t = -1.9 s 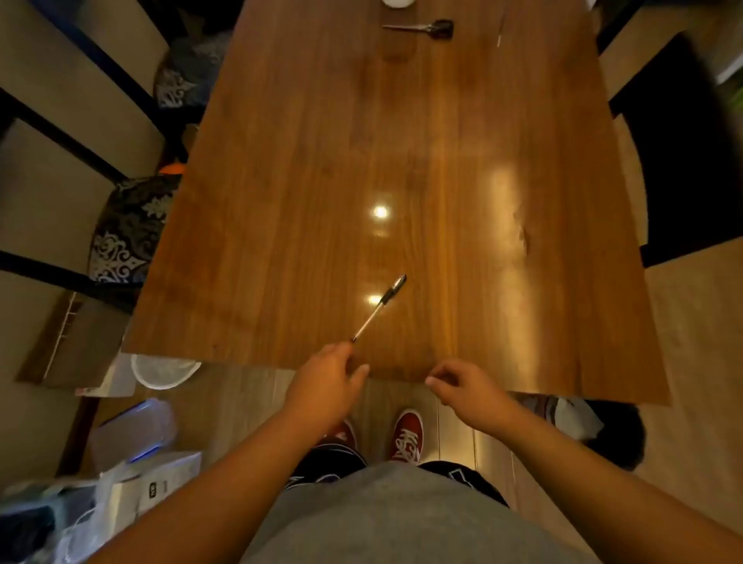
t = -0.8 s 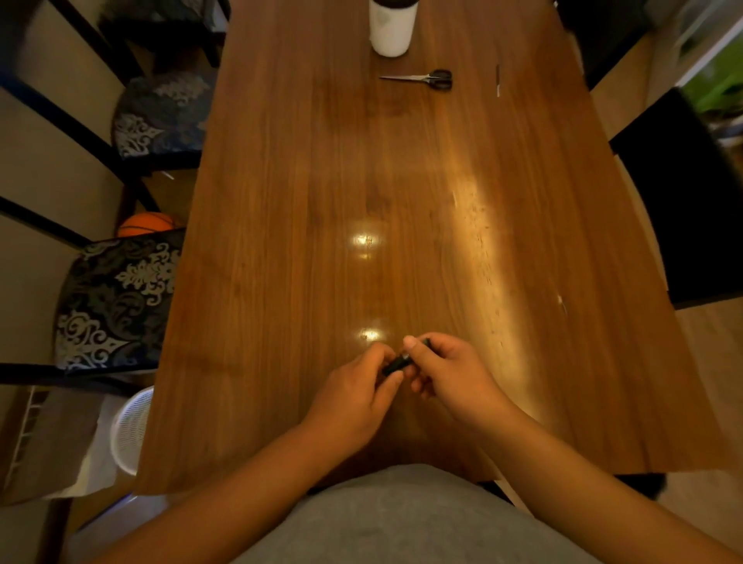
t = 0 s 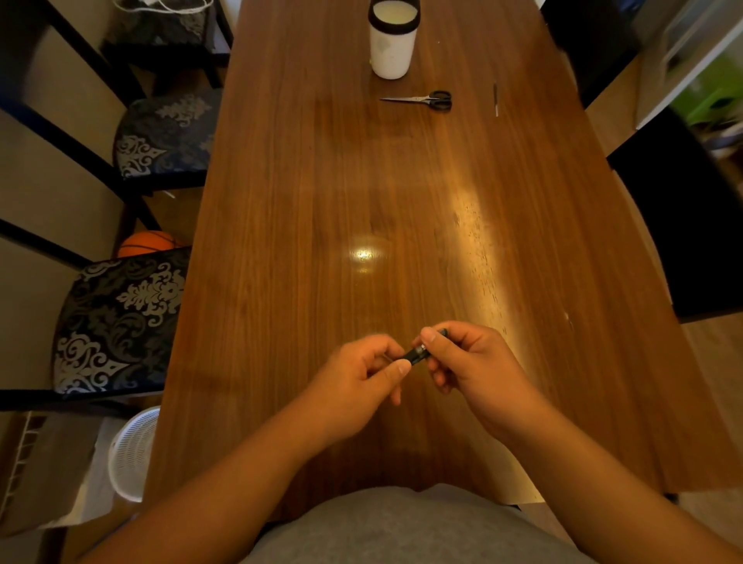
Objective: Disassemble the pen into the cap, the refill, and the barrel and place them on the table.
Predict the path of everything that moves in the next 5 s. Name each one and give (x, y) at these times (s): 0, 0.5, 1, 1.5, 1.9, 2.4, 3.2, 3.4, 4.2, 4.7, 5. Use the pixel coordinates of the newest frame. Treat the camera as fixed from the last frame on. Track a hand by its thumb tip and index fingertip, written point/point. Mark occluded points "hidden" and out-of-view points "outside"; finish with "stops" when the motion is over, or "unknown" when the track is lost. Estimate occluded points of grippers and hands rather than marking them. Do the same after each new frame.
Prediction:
clear pen barrel with black grip: (405, 361) (410, 357) (358, 358) (379, 376) (391, 377) (411, 384) (422, 396) (418, 392) (413, 393) (413, 393) (404, 387)
pen cap with black clip: (426, 347) (431, 343) (491, 359) (464, 383) (469, 380) hidden hidden hidden hidden hidden (464, 385)
small metal pen tip cone: hidden hidden (372, 343) (393, 359) (404, 363) (435, 364) (446, 377) (440, 383) (441, 381) (445, 382) (450, 365)
left hand: (407, 361)/(412, 370) (409, 358)/(419, 367) (354, 359)/(366, 371) (375, 381)/(385, 385) (386, 384)/(393, 383) (416, 391)/(409, 385) (416, 398)/(417, 411) (421, 399)/(415, 396) (409, 398)/(411, 400) (411, 400)/(410, 397) (402, 394)/(402, 393)
right hand: (422, 328)/(410, 349) (426, 331)/(417, 350) (486, 347)/(489, 358) (460, 376)/(466, 379) (460, 383)/(463, 374) (422, 361)/(419, 380) (436, 378)/(424, 378) (439, 365)/(437, 381) (430, 382)/(432, 389) (432, 385)/(431, 384) (443, 370)/(434, 358)

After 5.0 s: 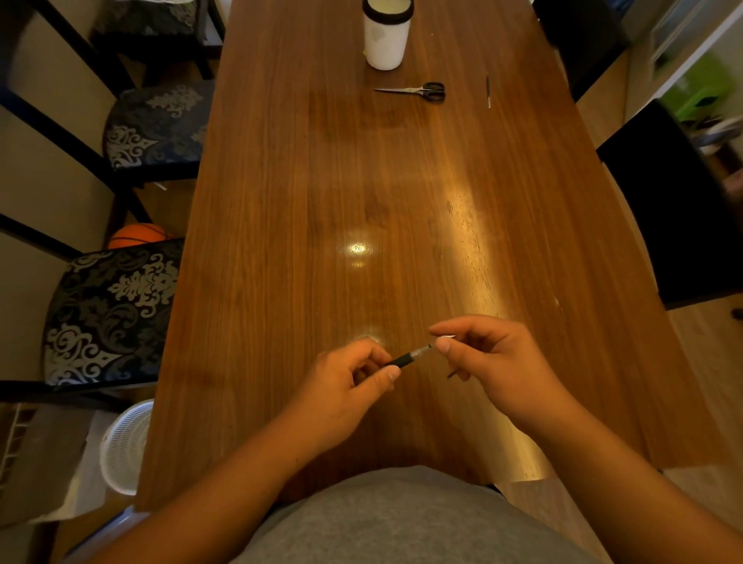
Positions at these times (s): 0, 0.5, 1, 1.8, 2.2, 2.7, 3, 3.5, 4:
clear pen barrel with black grip: (399, 362) (394, 345) (390, 356) (399, 365) (415, 376) (412, 373) (406, 373) (384, 375) (370, 375)
pale empty pen refill: (424, 349) (416, 332) (410, 345) (419, 352) (437, 361) (436, 355) (439, 342) (429, 352) (422, 367)
left hand: (397, 370)/(397, 369) (389, 353)/(393, 356) (384, 362)/(389, 362) (393, 372)/(401, 371) (415, 386)/(418, 381) (409, 385)/(412, 382) (401, 385)/(405, 381) (380, 386)/(385, 383) (366, 384)/(374, 381)
right hand: (437, 345)/(428, 333) (450, 333)/(457, 330) (446, 339)/(444, 335) (442, 370)/(443, 364) (429, 375)/(421, 374) (439, 351)/(436, 350) (465, 312)/(462, 313) (432, 328)/(432, 318) (419, 346)/(425, 344)

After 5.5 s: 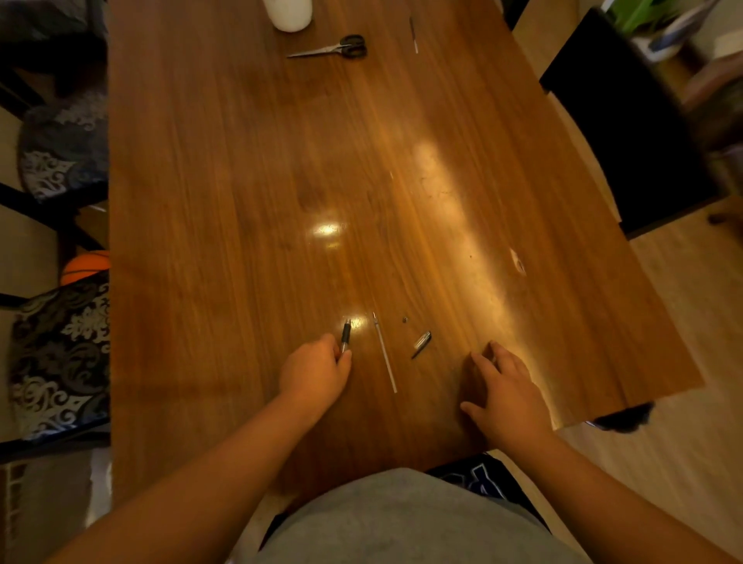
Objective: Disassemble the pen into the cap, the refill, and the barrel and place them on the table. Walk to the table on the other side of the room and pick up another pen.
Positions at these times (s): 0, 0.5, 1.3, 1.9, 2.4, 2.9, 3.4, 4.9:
clear pen barrel with black grip: (345, 341) (347, 343) (343, 364) stops
left hand: (348, 348)/(336, 357) (352, 352)/(338, 360) (482, 562)/outside outside outside outside outside (718, 146)/(721, 154)
right hand: (460, 401)/(474, 346) (460, 402)/(474, 346) outside outside outside outside outside outside

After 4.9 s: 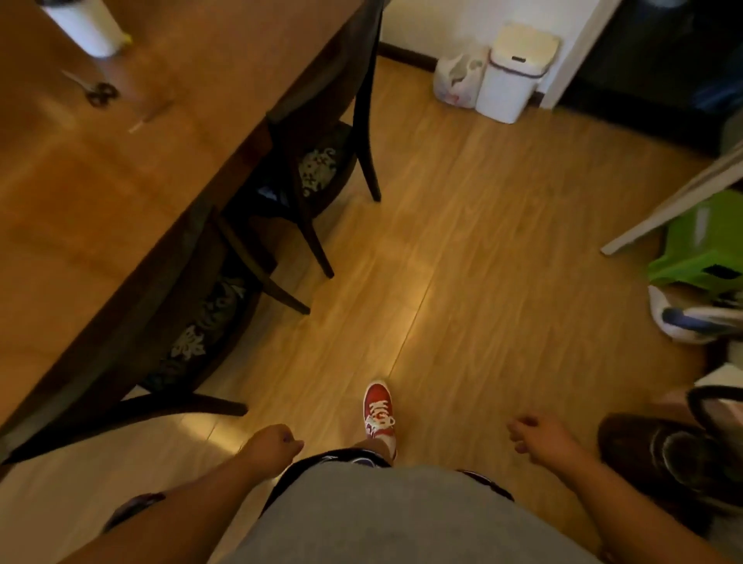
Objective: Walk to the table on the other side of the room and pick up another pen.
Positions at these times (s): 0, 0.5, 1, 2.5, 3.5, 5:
pen refill with black ink: (151, 116) (151, 116) (151, 116) (173, 113) (231, 82) (275, 465)
left hand: (302, 443)/(293, 453) (362, 272)/(355, 277) (355, 158)/(355, 163) (197, 113)/(164, 125) (227, 130)/(207, 145) (463, 522)/(473, 514)
right hand: (509, 425)/(510, 427) (534, 328)/(540, 337) (417, 117)/(414, 121) (167, 84)/(167, 85) (234, 74)/(234, 82) (276, 462)/(286, 466)

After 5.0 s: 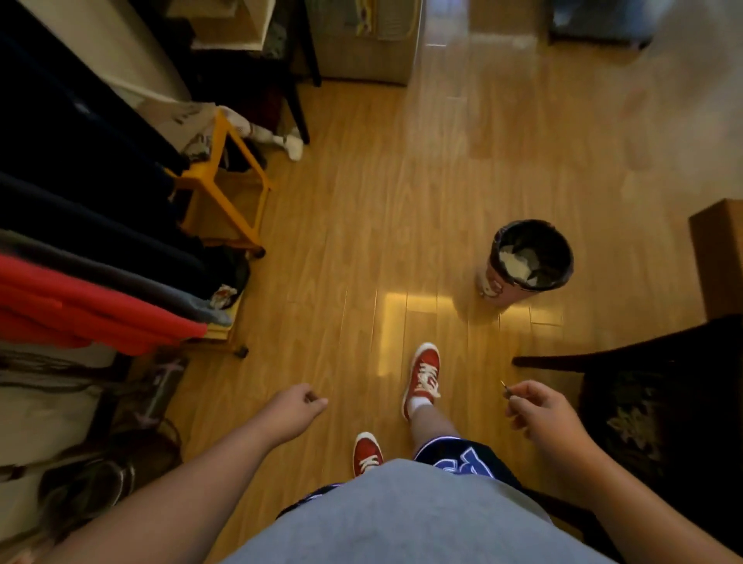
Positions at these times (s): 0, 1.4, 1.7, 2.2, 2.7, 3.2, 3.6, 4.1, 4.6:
pen refill with black ink: (507, 391) (530, 89) (581, 83) (651, 11) (732, 26) outside outside outside outside
left hand: (327, 399)/(319, 407) (407, 66)/(399, 72) (469, 46)/(460, 53) (510, 10)/(503, 11) outside outside outside outside outside
right hand: (512, 399)/(502, 398) (527, 120)/(521, 115) (572, 115)/(567, 109) (636, 46)/(634, 38) (704, 63)/(696, 63) outside outside outside outside

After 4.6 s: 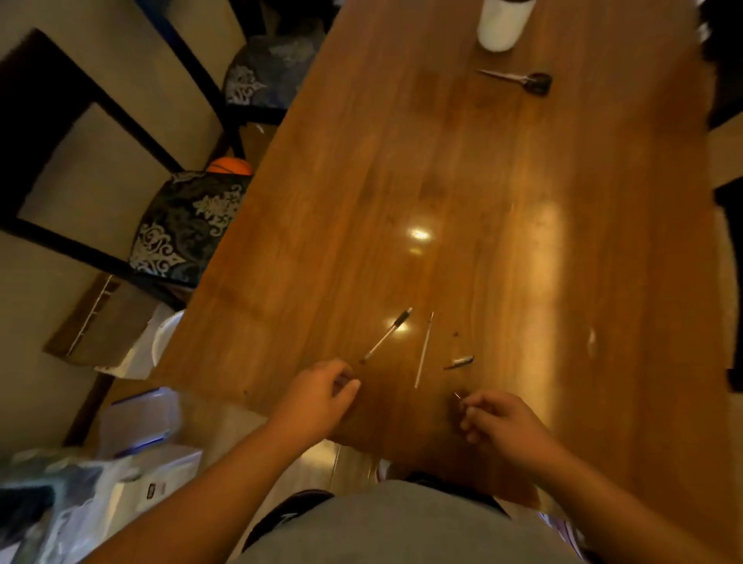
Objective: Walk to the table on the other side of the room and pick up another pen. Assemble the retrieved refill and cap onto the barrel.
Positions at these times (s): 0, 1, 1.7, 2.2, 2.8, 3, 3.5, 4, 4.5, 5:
clear pen barrel with black grip: (388, 334) (392, 320) (394, 313) (390, 323) (391, 323) (391, 320) (398, 311) (401, 319) (398, 326) (407, 311)
small metal pen tip cone: (455, 334) (455, 334) (455, 334) (455, 334) (455, 334) (455, 334) (455, 334) (455, 334) (457, 313) (459, 287)
pen refill with black ink: (460, 399) (461, 324) (482, 263) (474, 278) (438, 287) (435, 287) (435, 284) (433, 297) (430, 306) (443, 291)
left hand: (357, 380)/(357, 378) (383, 326)/(389, 330) (373, 321)/(387, 319) (369, 332)/(383, 329) (372, 328)/(386, 328) (374, 326)/(388, 325) (382, 315)/(397, 312) (384, 328)/(393, 321) (383, 334)/(391, 328) (392, 318)/(403, 311)
right hand: (470, 412)/(461, 412) (466, 299)/(464, 301) (517, 243)/(514, 244) (505, 259)/(504, 261) (445, 287)/(447, 275) (432, 301)/(434, 281) (426, 304)/(424, 288) (473, 339)/(478, 322) (459, 326)/(459, 325) (455, 292)/(454, 290)

